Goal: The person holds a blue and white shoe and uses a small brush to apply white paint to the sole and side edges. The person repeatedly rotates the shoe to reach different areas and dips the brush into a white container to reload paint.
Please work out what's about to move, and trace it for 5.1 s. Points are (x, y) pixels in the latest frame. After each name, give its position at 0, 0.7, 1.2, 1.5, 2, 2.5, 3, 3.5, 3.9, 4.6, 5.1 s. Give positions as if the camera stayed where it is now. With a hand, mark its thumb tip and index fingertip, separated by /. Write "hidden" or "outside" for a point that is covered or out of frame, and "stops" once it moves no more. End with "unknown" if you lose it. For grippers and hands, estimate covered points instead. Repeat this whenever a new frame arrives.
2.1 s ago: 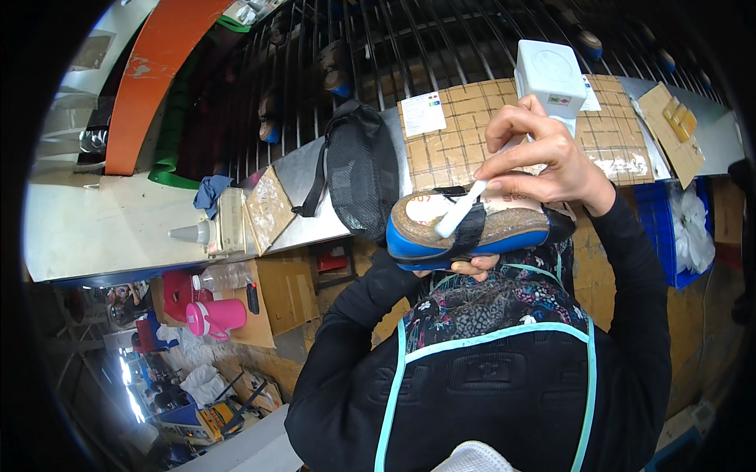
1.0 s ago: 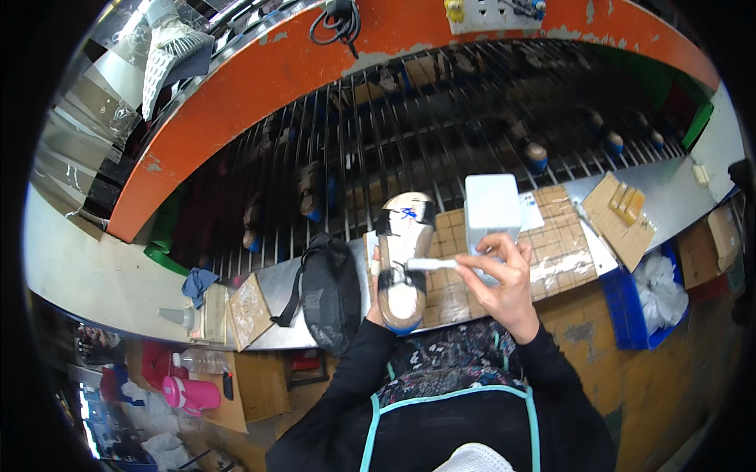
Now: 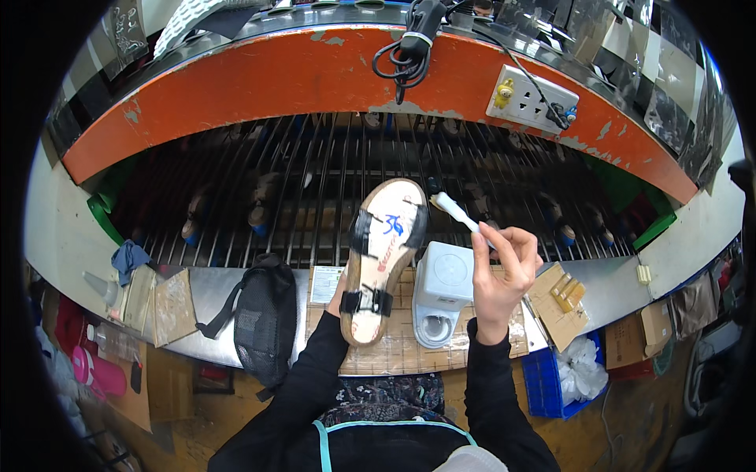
small white brush: (464, 218) (439, 262) (504, 262) (512, 224) (520, 197) (498, 317) (373, 286) (376, 327) (355, 325) (358, 316) (374, 314)
black-strapped sandal on blue last, marked 36: (382, 260) (375, 252) (360, 211) (346, 221) stops
black-strapped sandal on blue last: (478, 209) (478, 209) (478, 209) (478, 209) (491, 213) (407, 293) (348, 322) (356, 323) (355, 323) (366, 322) (367, 323)
left hand: (366, 270)/(385, 264) (361, 261)/(380, 260) (336, 220)/(362, 218) (332, 248)/(352, 248) (344, 274)/(371, 264) (340, 280)/(387, 270) (301, 312)/(343, 286) (311, 314)/(364, 295) (319, 314)/(371, 303) (339, 312)/(382, 308) (336, 309)/(371, 303)
right hand: (474, 241)/(483, 228) (456, 268)/(458, 258) (508, 274)/(490, 274) (506, 235)/(504, 247) (493, 210)/(517, 207) (421, 324)/(463, 314) (385, 301)/(382, 290) (386, 334)/(381, 320) (367, 343)/(367, 330) (374, 339)/(370, 328) (409, 329)/(386, 314)

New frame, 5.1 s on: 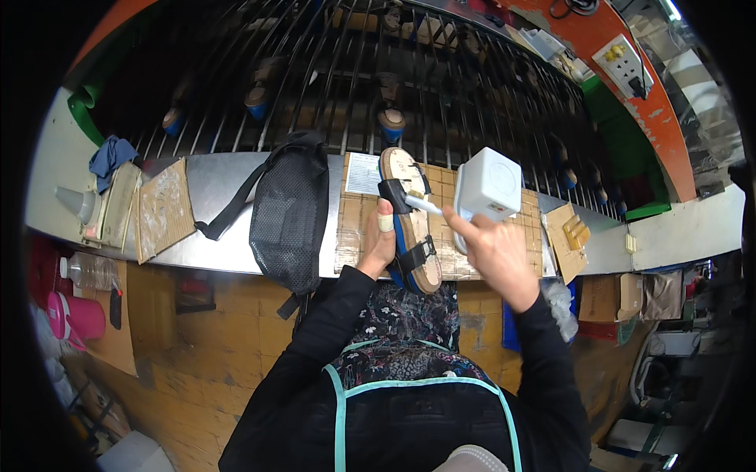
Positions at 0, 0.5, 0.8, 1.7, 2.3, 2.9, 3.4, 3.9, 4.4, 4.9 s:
small white brush: (433, 209) (444, 205) (493, 252) (487, 237) (486, 248) (471, 244) (484, 200) (482, 221) (488, 221) (493, 215)
black-strapped sandal on blue last: (409, 221) (405, 220) (391, 228) (320, 208) (403, 255) (432, 241) (429, 247) (431, 250) (438, 250) (441, 249)
left hand: (379, 202)/(406, 201) (376, 194)/(399, 186) (359, 185)/(394, 183) (382, 243)/(307, 156) (398, 216)/(394, 177) (429, 228)/(429, 213) (420, 238)/(426, 230) (424, 239)/(434, 233) (431, 241)/(442, 231) (439, 241)/(446, 221)
right hand: (469, 230)/(448, 211) (454, 213)/(450, 201) (495, 255)/(493, 252) (497, 245)/(498, 244) (495, 253)/(490, 257) (477, 256)/(484, 242) (487, 217)/(494, 206) (495, 232)/(503, 217) (497, 233)/(502, 220) (503, 230)/(510, 217)

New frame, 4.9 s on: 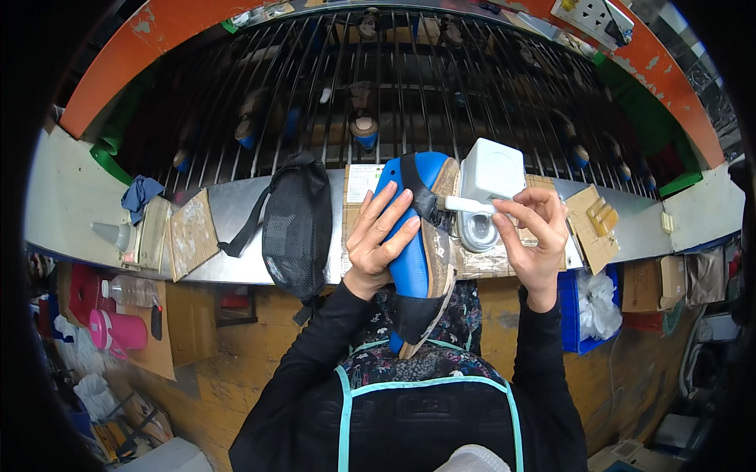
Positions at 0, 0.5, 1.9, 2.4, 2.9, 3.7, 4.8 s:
small white brush: (477, 208) (469, 241) (452, 232) (454, 239) (452, 256) (454, 248) (467, 240)
black-strapped sandal on blue last: (421, 248) (413, 246) (403, 240) (399, 232) (396, 224) (399, 217) (413, 202)
left hand: (425, 241)/(421, 220) (415, 224)/(398, 211) (401, 225)/(404, 221) (399, 212)/(398, 204) (398, 203)/(387, 192) (401, 197)/(384, 178) (405, 187)/(393, 157)
right hand: (492, 222)/(495, 207) (482, 244)/(481, 232) (466, 246)/(474, 230) (467, 247)/(469, 233) (461, 264)/(463, 250) (463, 259)/(465, 247) (473, 251)/(474, 239)

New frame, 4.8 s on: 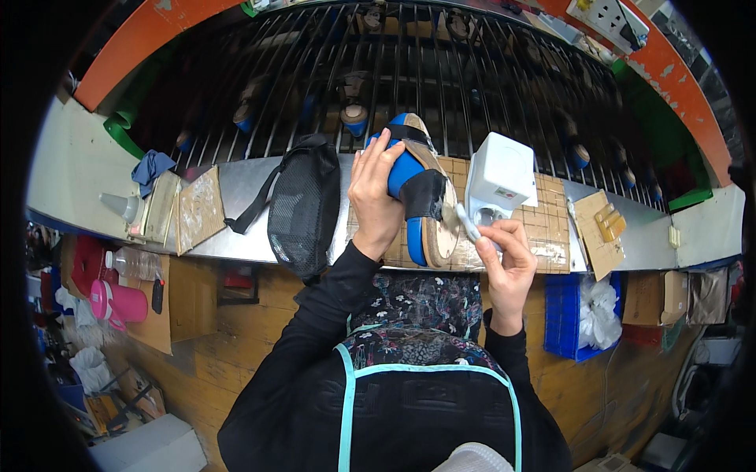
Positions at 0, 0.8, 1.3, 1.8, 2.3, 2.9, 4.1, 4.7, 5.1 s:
small white brush: (471, 230) (464, 235) (476, 225) (468, 204) (470, 218) (504, 237) (478, 230) (453, 205) (459, 214)
black-strapped sandal on blue last: (421, 189) (403, 192) (433, 194) (434, 197) (434, 228) (429, 243) (421, 227) (417, 240) (418, 238)
left hand: (414, 173)/(403, 143) (391, 180)/(388, 149) (419, 183)/(415, 158) (419, 242)/(421, 197) (426, 294)/(444, 250) (424, 296)/(439, 253) (393, 203)/(425, 207) (408, 240)/(415, 226) (409, 224)/(422, 224)
right hand: (477, 242)/(478, 229) (471, 249)/(475, 236) (476, 236)/(482, 220) (470, 215)/(473, 198) (471, 226)/(474, 210) (511, 245)/(512, 234) (489, 242)/(495, 227) (465, 219)/(469, 205) (475, 225)/(476, 210)

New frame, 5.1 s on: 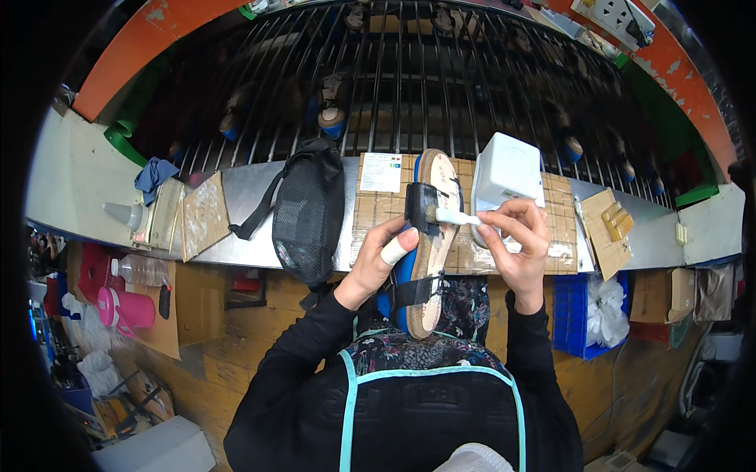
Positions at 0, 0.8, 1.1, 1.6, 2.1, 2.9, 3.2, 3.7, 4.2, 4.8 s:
small white brush: (464, 218) (459, 241) (454, 237) (453, 259) (467, 241) (449, 260) (454, 268) (453, 257) (428, 266) (470, 200)
black-strapped sandal on blue last: (423, 243) (422, 248) (416, 245) (412, 235) (419, 230) (388, 224) (392, 221) (406, 243) (408, 285) (414, 213)
left hand: (413, 231)/(427, 228) (405, 225)/(424, 230) (402, 226)/(416, 234) (399, 213)/(415, 214) (401, 206)/(420, 206) (384, 207)/(387, 197) (382, 193)/(395, 194) (393, 196)/(420, 197) (396, 244)/(440, 265) (371, 185)/(410, 185)
right hand: (480, 230)/(481, 215) (469, 255)/(474, 243) (466, 250)/(471, 237) (462, 269)/(466, 255) (474, 257)/(476, 243) (460, 271)/(465, 258) (460, 277)/(464, 263) (458, 262)/(459, 248) (445, 264)/(440, 249) (484, 216)/(490, 204)

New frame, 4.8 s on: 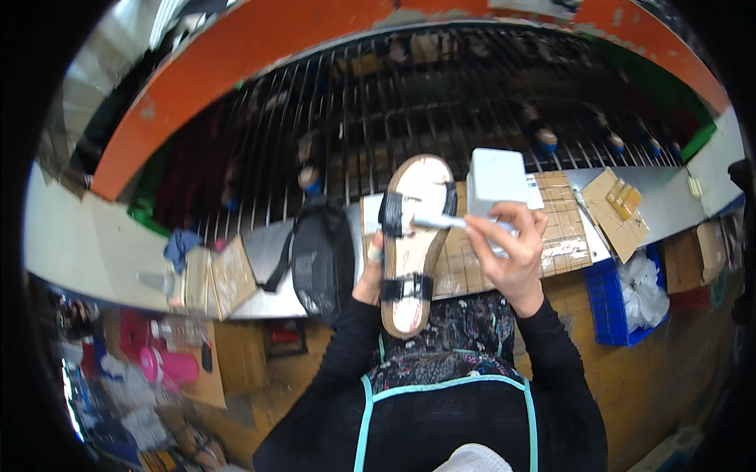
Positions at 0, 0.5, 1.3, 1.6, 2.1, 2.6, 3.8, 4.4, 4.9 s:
small white brush: (454, 222) (535, 204) (561, 134) (547, 121) (656, 171) (552, 258) (513, 249) (474, 253) (471, 208)
black-strapped sandal on blue last: (413, 244) (400, 174) (383, 141) stops
black-strapped sandal on blue last, marked 37: (540, 130) (540, 130) (540, 130) (526, 121) (554, 150) (422, 279) (417, 271) (428, 263) (420, 270)
left hand: (370, 227)/(409, 219) (377, 170)/(417, 173) (388, 182)/(404, 172) (397, 180)/(421, 167) (394, 186)/(433, 170) (414, 309)/(449, 253) (390, 245)/(385, 218) (435, 253)/(423, 245) (424, 257)/(416, 253)
right hand: (471, 234)/(471, 222) (542, 218)/(547, 209) (555, 145)/(562, 154) (529, 141)/(551, 134) (592, 171)/(627, 170) (528, 276)/(530, 260) (525, 252)/(524, 260) (483, 265)/(491, 253) (482, 224)/(491, 212)

